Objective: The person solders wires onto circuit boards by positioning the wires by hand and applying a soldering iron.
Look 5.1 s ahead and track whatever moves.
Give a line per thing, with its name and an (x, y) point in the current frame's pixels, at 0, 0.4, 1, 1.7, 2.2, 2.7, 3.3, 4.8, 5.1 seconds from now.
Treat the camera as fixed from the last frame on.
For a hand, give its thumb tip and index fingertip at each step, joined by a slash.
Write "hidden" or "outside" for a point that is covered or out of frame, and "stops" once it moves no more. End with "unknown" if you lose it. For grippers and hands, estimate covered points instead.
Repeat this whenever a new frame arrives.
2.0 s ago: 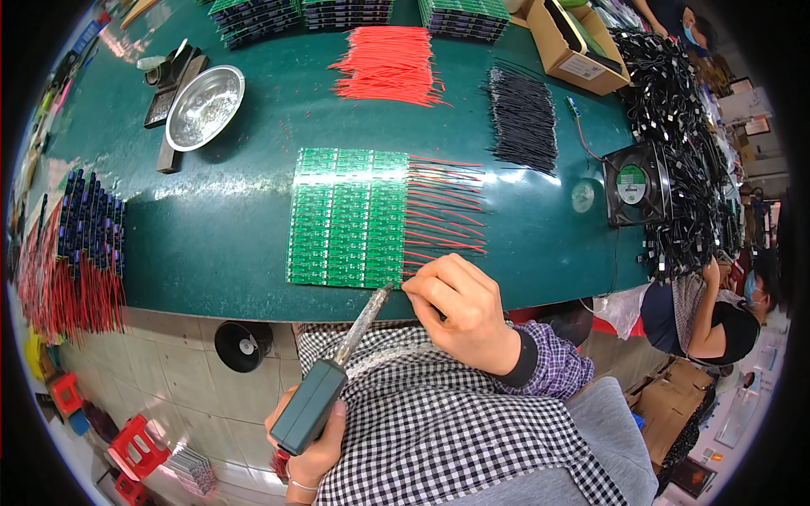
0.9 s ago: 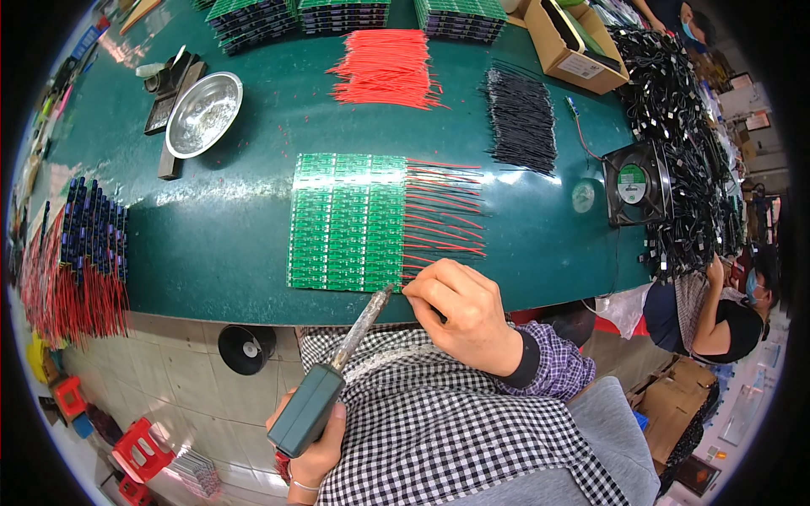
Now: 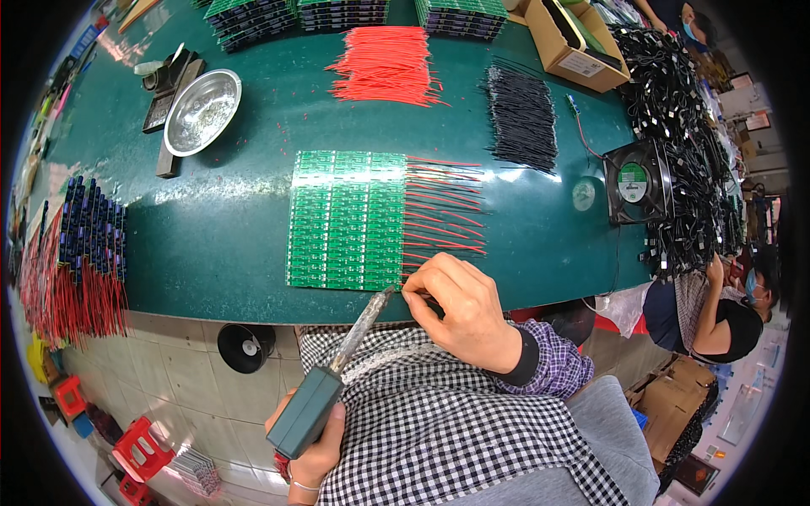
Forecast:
dark green soldering gun: (316, 390) (236, 342) (129, 213) (186, 250) (192, 253) (193, 255) (205, 259) (302, 289) (296, 291)
small bunch of red wires: hidden hidden hidden (375, 45) (370, 49) (356, 62) (364, 104) (377, 171) (377, 172)
left hand: (337, 407)/(322, 398) (262, 369)/(226, 348) (163, 233)/(147, 221) (221, 273)/(199, 257) (231, 273)/(201, 254) (232, 281)/(200, 260) (239, 291)/(220, 262) (317, 313)/(301, 300) (313, 316)/(298, 300)
right hand: (411, 294)/(417, 290) (411, 294)/(417, 291) (417, 119)/(423, 117) (376, 59)/(375, 55) (392, 62)/(384, 58) (385, 79)/(378, 70) (385, 130)/(382, 120) (401, 191)/(389, 165) (402, 191)/(391, 166)

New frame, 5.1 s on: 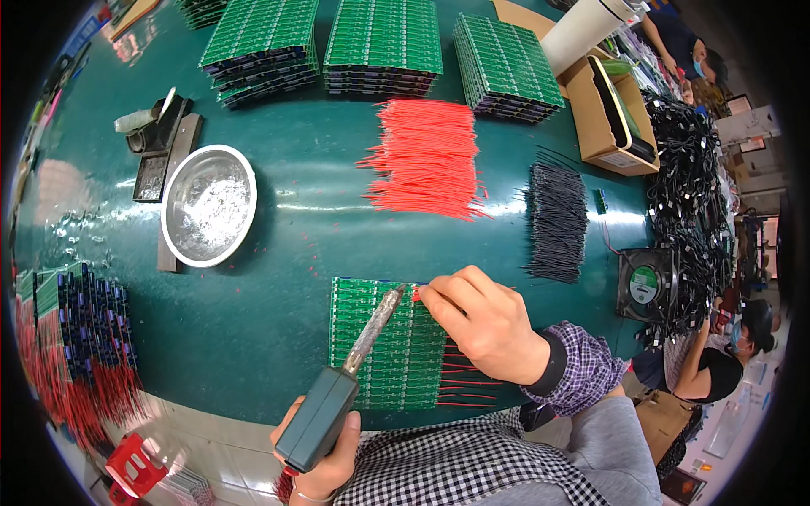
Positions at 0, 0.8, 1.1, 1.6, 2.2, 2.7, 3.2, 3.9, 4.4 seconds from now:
dark green soldering gun: (330, 393) (314, 391) (321, 390) (337, 386) (320, 391) (321, 388) (327, 393) (333, 398) (326, 398)
left hand: (349, 416)/(334, 404) (345, 417)/(319, 393) (344, 416)/(322, 395) (353, 411)/(338, 400) (343, 414)/(326, 401) (347, 418)/(321, 394) (347, 414)/(327, 402) (351, 421)/(336, 411) (348, 423)/(330, 408)

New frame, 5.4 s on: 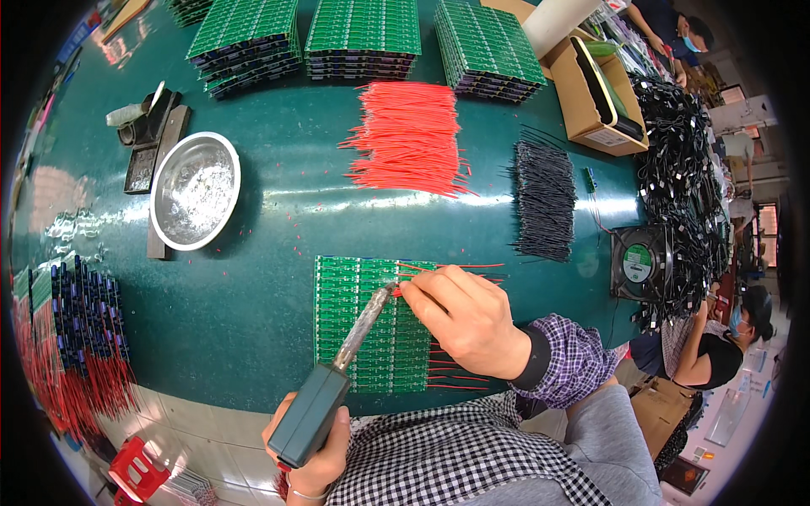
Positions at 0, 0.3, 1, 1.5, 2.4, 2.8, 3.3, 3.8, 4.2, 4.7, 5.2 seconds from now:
dark green soldering gun: (321, 390) (316, 392) (320, 391) (323, 392) (111, 380) (270, 401) (322, 399) (312, 408) (314, 407) (321, 405) (323, 404)
small bunch of red wires: (397, 291) (397, 291) (397, 301) (399, 301) (401, 300) (399, 311) (399, 311) (398, 310) (398, 318) stops
left hand: (340, 414)/(324, 402) (337, 414)/(319, 401) (337, 417)/(320, 404) (340, 418)/(324, 405) (159, 377)/(129, 363) (298, 422)/(259, 399) (338, 424)/(325, 413) (333, 428)/(319, 417) (335, 427)/(317, 413) (337, 431)/(324, 418) (338, 431)/(325, 419)
right hand: (424, 307)/(411, 285) (423, 307)/(412, 285) (422, 315)/(411, 296) (425, 317)/(413, 295) (424, 316)/(415, 296) (421, 328)/(412, 306) (422, 328)/(412, 307) (422, 328)/(412, 307) (420, 333)/(414, 315) stops

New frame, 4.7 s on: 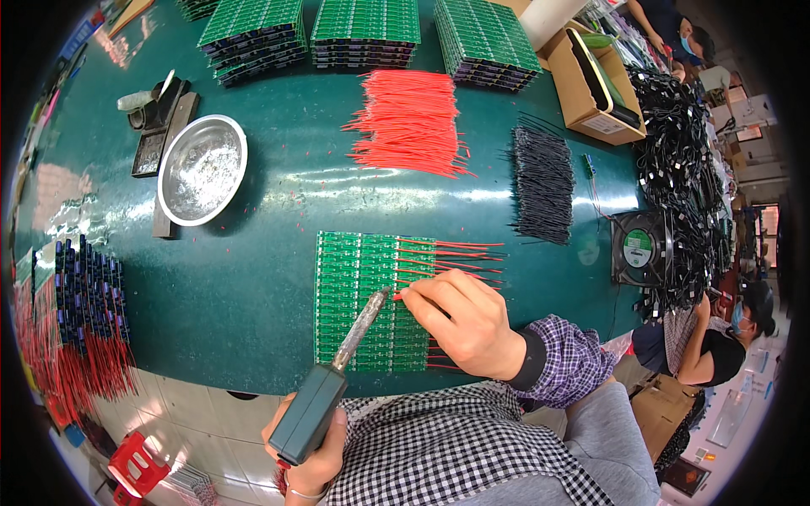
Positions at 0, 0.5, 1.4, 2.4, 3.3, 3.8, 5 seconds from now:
dark green soldering gun: (320, 388) (322, 387) (316, 395) (314, 399) (322, 400) (315, 407) (323, 407)
small bunch of red wires: (397, 296) (397, 294) (397, 303) (397, 303) (395, 311) (395, 310) (396, 319)
left hand: (335, 415)/(322, 402) (337, 415)/(323, 402) (335, 418)/(318, 402) (335, 423)/(319, 407) (338, 424)/(322, 412) (335, 427)/(319, 416) (340, 430)/(324, 419)
right hand: (420, 313)/(411, 293) (422, 313)/(411, 291) (418, 320)/(411, 301) (421, 322)/(409, 301) (419, 331)/(409, 312) (418, 331)/(406, 310) (420, 339)/(410, 321)

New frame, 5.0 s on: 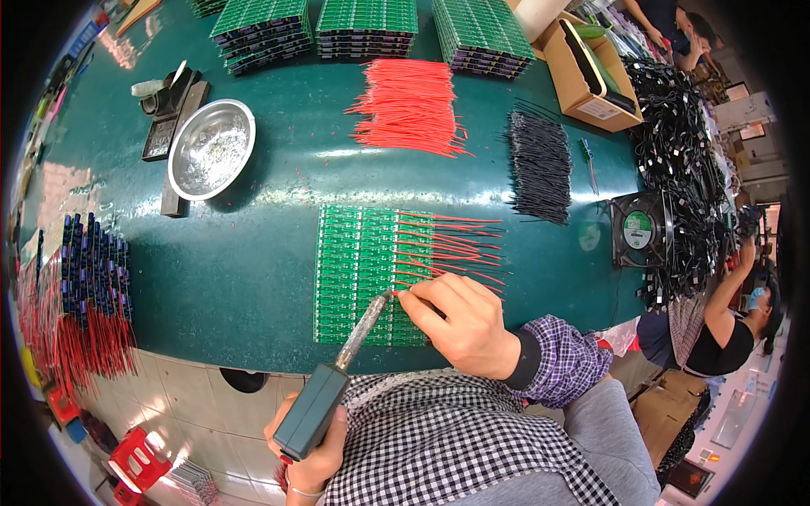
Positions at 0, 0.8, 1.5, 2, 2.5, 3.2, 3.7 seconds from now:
dark green soldering gun: (323, 388) (312, 395) (322, 395) (317, 399) (320, 400) (306, 404) (180, 287)
left hand: (339, 412)/(323, 400) (334, 416)/(315, 403) (337, 419)/(325, 407) (335, 422)/(320, 410) (336, 423)/(322, 412) (330, 422)/(309, 407) (221, 310)/(193, 295)
right hand: (420, 316)/(410, 296) (418, 317)/(411, 300) (418, 324)/(408, 304) (419, 322)/(408, 305) (418, 330)/(411, 313) (418, 327)/(407, 311) (430, 319)/(419, 302)

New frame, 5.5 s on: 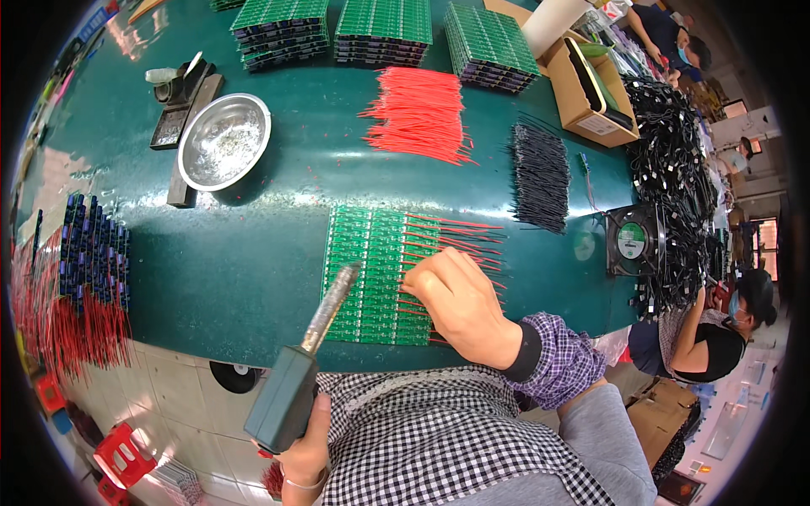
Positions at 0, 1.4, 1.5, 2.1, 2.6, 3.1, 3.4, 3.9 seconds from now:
dark green soldering gun: (292, 374) (139, 422) (111, 359) (279, 392) (322, 406) stops
small bunch of red wires: (405, 287) (402, 290) (402, 289) (402, 309) (399, 316) hidden hidden hidden
left hand: (316, 399)/(284, 375) (198, 414)/(143, 413) (163, 342)/(133, 328) (310, 416)/(270, 385) (340, 428)/(324, 417) stops
right hand: (418, 295)/(416, 281) (422, 302)/(411, 282) (422, 302)/(411, 284) (424, 316)/(416, 306) (411, 321)/(411, 316) (413, 315)/(414, 309) stops

